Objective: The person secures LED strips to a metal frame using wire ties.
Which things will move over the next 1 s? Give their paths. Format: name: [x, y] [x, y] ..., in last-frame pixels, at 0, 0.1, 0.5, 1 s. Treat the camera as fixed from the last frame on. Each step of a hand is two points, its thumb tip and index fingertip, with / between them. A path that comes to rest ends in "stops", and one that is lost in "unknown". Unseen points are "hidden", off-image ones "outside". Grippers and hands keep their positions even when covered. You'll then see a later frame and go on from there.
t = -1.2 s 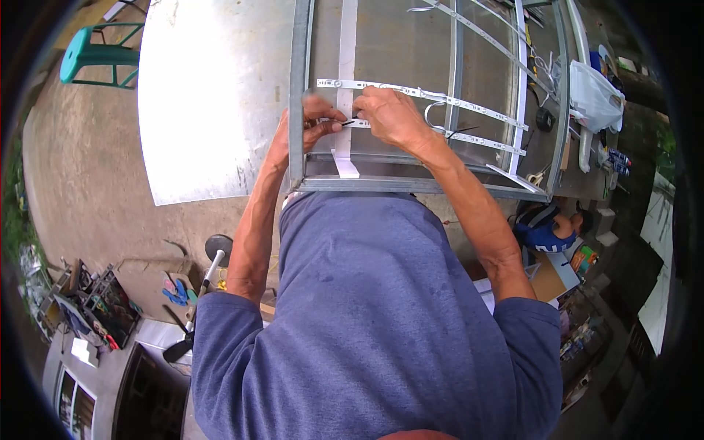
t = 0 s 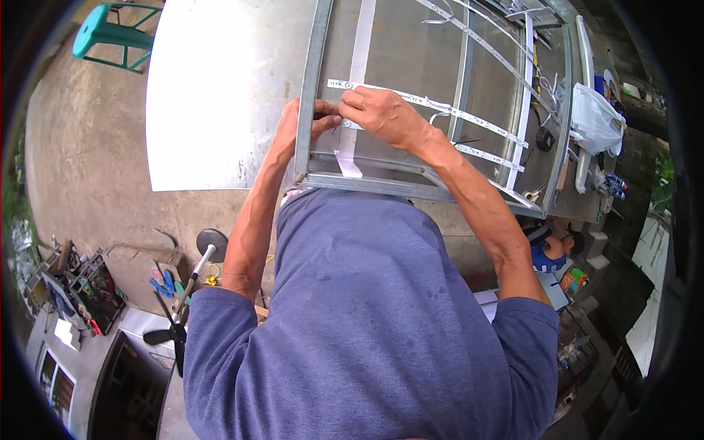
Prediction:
right hand: [356, 116]/[350, 111] [358, 117]/[352, 112] [370, 133]/[368, 132] [371, 144]/[372, 138]

